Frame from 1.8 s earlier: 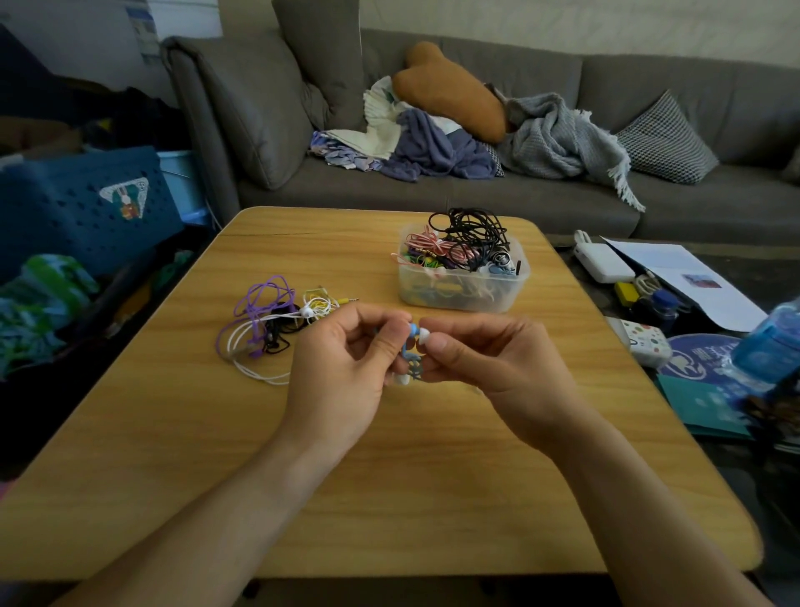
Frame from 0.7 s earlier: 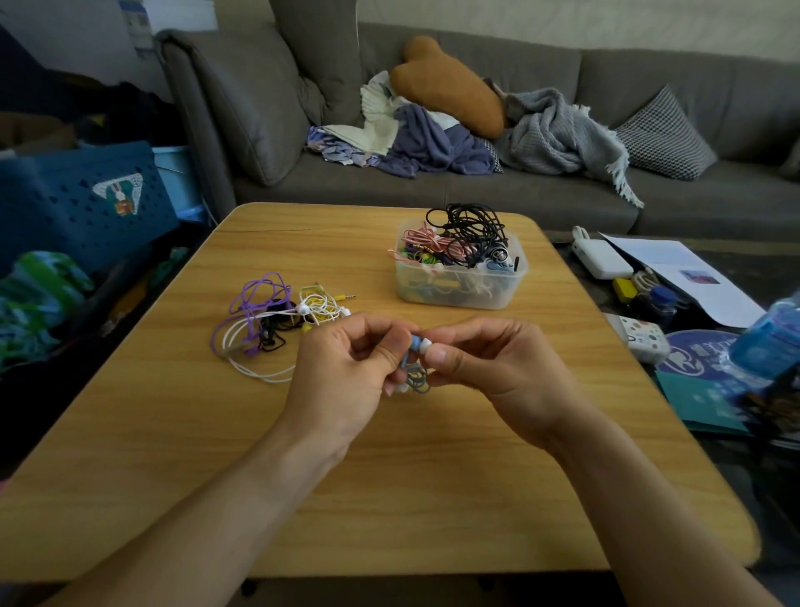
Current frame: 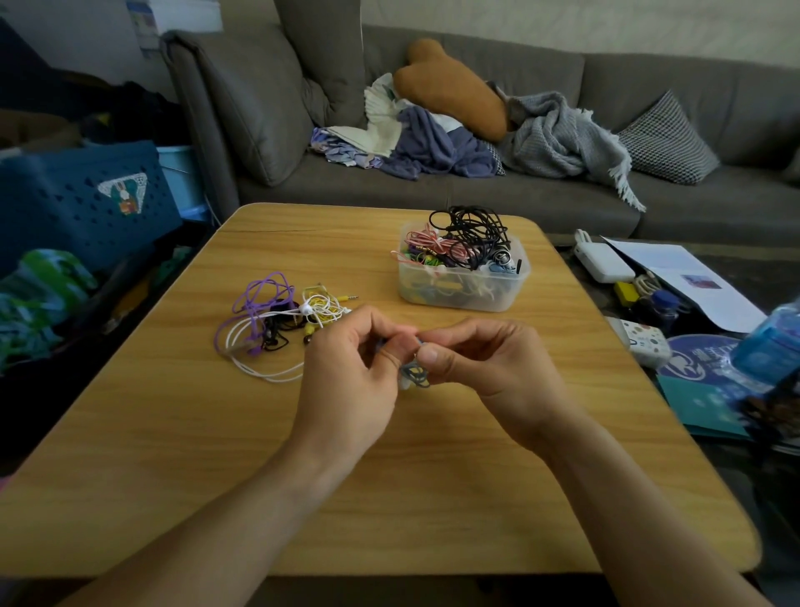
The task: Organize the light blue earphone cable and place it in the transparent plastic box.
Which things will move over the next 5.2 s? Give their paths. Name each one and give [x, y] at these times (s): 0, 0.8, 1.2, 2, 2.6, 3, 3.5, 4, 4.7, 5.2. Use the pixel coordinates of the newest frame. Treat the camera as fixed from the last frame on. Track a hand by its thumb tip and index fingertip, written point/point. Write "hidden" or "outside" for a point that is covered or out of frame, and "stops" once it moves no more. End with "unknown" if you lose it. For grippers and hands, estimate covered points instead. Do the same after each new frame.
light blue earphones: [415, 372] [413, 367] [414, 368] [416, 367] [418, 371] [420, 409] [399, 387] [399, 370] [406, 359] [404, 377]
left hand: [410, 330]/[413, 341] [399, 323]/[406, 327] [401, 325]/[408, 331] [410, 332]/[419, 332] [424, 349]/[422, 331] [413, 353]/[419, 357] [413, 339]/[423, 333] [409, 327]/[415, 321] [406, 336]/[407, 335] [401, 345]/[397, 345]
right hand: [423, 358]/[419, 346] [432, 343]/[422, 338] [426, 343]/[416, 338] [430, 364]/[416, 351] [421, 354]/[419, 344] [424, 351]/[419, 346] [419, 339]/[412, 343] [423, 335]/[403, 338] [420, 337]/[422, 332] [408, 351]/[404, 339]

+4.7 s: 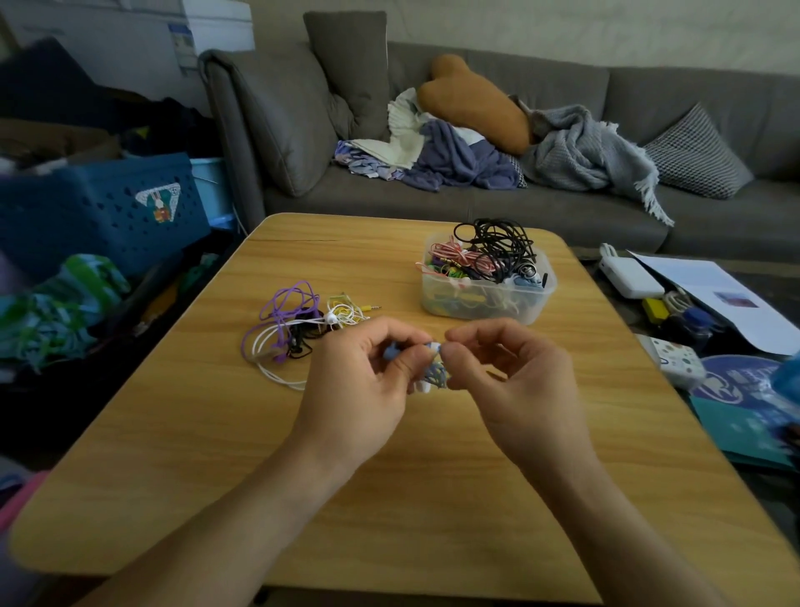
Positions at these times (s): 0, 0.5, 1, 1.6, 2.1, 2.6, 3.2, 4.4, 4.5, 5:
light blue earphones: [432, 372] [430, 389] [430, 395] [429, 399] [431, 411] [419, 382] [408, 380] stops
left hand: [433, 348]/[434, 347] [426, 357]/[423, 357] [416, 340]/[416, 353] [425, 350]/[420, 357] [428, 365]/[432, 368] [402, 343]/[424, 345] [378, 388]/[402, 365] [407, 354]/[415, 356] [411, 355]/[420, 352] [413, 340]/[419, 332]
right hand: [446, 349]/[449, 345] [434, 363]/[431, 351] [425, 360]/[426, 338] [441, 364]/[427, 358] [443, 375]/[444, 367] [435, 367]/[443, 331] [473, 351]/[463, 337] [453, 353]/[459, 338] [442, 357]/[445, 345] [438, 356]/[429, 338]

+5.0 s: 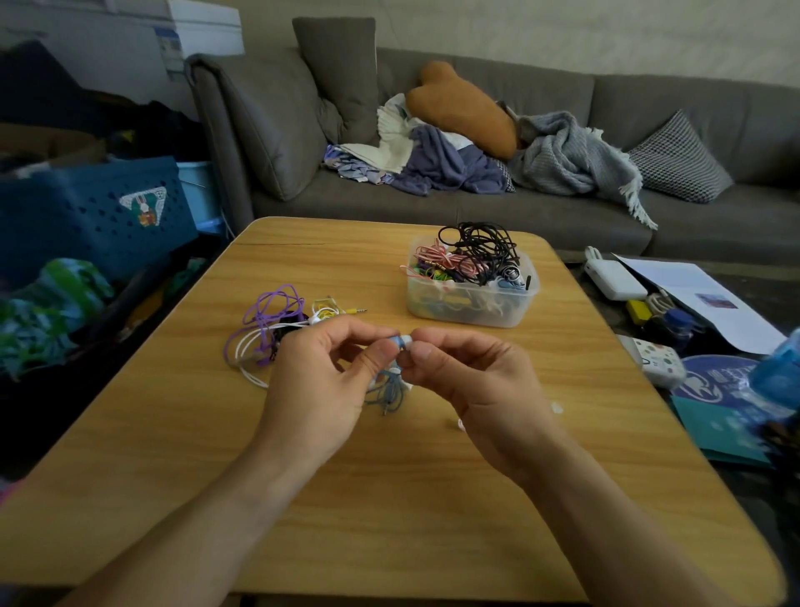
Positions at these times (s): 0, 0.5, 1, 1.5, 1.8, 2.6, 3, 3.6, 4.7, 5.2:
light blue earphones: [390, 383] [393, 388] [392, 391] [394, 403] [393, 402] [397, 402] [398, 399] [394, 393] [389, 393] [390, 399]
left hand: [395, 342]/[399, 335] [407, 349]/[412, 333] [402, 357]/[415, 350] [386, 350]/[411, 347] [396, 347]/[406, 343] [376, 343]/[387, 358] [383, 347]/[391, 359] [399, 352]/[404, 355] [395, 359]/[399, 358] [391, 350]/[395, 345]
right hand: [418, 358]/[409, 340] [423, 371]/[411, 349] [416, 381]/[405, 367] [421, 389]/[390, 357] [413, 372]/[404, 356] [387, 354]/[377, 331] [395, 364]/[392, 334] [419, 371]/[407, 361] [406, 373]/[393, 364] [413, 365]/[396, 357]

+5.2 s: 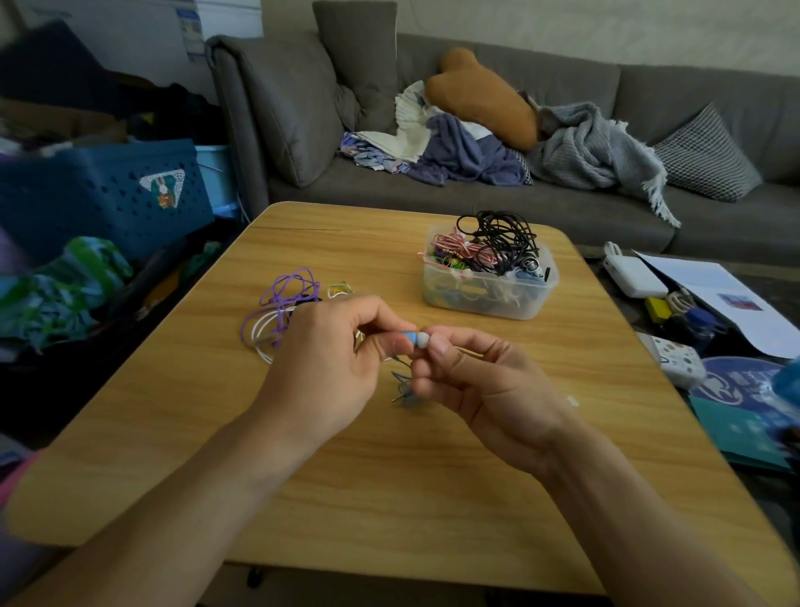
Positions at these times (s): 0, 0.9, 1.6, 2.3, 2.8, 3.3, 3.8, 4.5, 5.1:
light blue earphones: [405, 383] [403, 381] [402, 386] [406, 385] [404, 388] [411, 393] [393, 400] [425, 404] [425, 400]
left hand: [407, 335]/[412, 330] [412, 334]/[421, 328] [412, 326]/[425, 302] [417, 332]/[421, 318] [416, 332]/[423, 327] [411, 329]/[444, 325] [414, 317]/[433, 316] [413, 315]/[429, 303] [423, 339]/[424, 318]
right hand: [430, 350]/[413, 341] [424, 356]/[405, 350] [430, 340]/[408, 339] [438, 345]/[415, 342] [435, 349]/[414, 346] [435, 352]/[427, 347] [441, 359]/[407, 341] [431, 337]/[425, 325] [432, 347]/[422, 350]

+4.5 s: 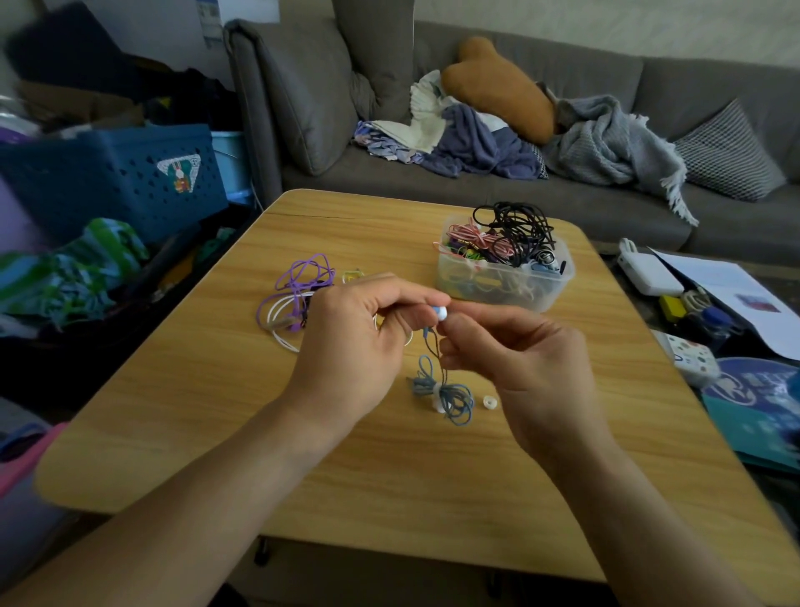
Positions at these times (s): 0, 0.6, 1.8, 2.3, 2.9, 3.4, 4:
light blue earphones: [441, 389] [441, 386] [448, 381] [437, 387] [422, 399] [398, 325] [492, 183]
left hand: [432, 301]/[449, 290] [440, 326]/[443, 305] [439, 328]/[434, 308] [416, 314]/[427, 297] [398, 302]/[405, 289] [358, 280]/[374, 282] [400, 272]/[403, 263]
right hand: [450, 324]/[444, 312] [450, 334]/[439, 337] [457, 339]/[449, 310] [425, 326]/[419, 296] [398, 331]/[408, 281] [410, 346]/[419, 336] [499, 194]/[498, 194]

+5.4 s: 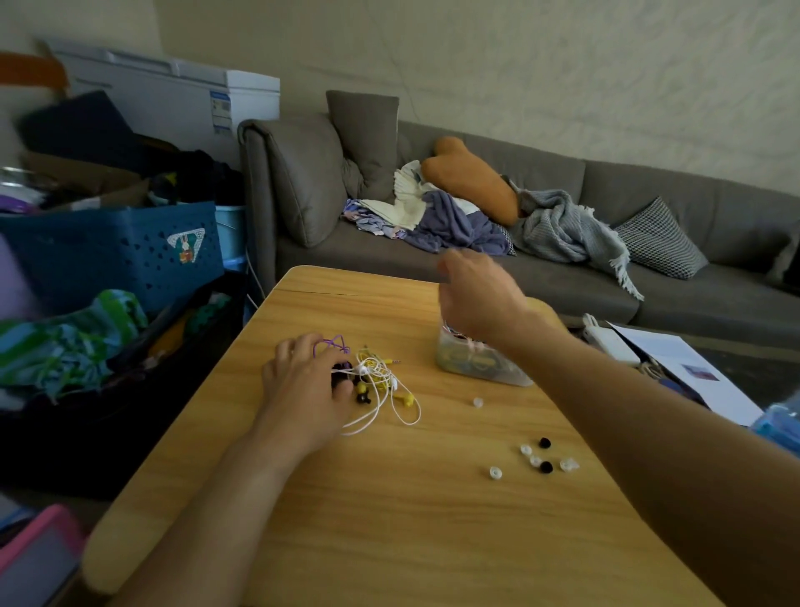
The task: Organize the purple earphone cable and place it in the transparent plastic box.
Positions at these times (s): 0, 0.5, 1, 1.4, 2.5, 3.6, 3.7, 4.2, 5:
purple earphones: [331, 345] [297, 336] [263, 294] [403, 360] [392, 484] [429, 501] [433, 501] [431, 509] [429, 495]
white earphones: [372, 392] [351, 395] [378, 398] stops
left hand: [348, 375]/[349, 351] [284, 333]/[280, 329] [291, 312]/[257, 281] [386, 354]/[382, 322] [418, 421]/[431, 415] [421, 473]/[450, 452] [437, 460]/[454, 456] [448, 457]/[462, 428] [447, 458]/[451, 427]
right hand: [450, 282]/[446, 268] [369, 371]/[364, 358] [360, 369]/[360, 330] [410, 380]/[396, 377] [438, 444]/[444, 433] [450, 427]/[428, 455] [445, 428]/[430, 446] [448, 432]/[442, 425] [456, 440]/[443, 447]

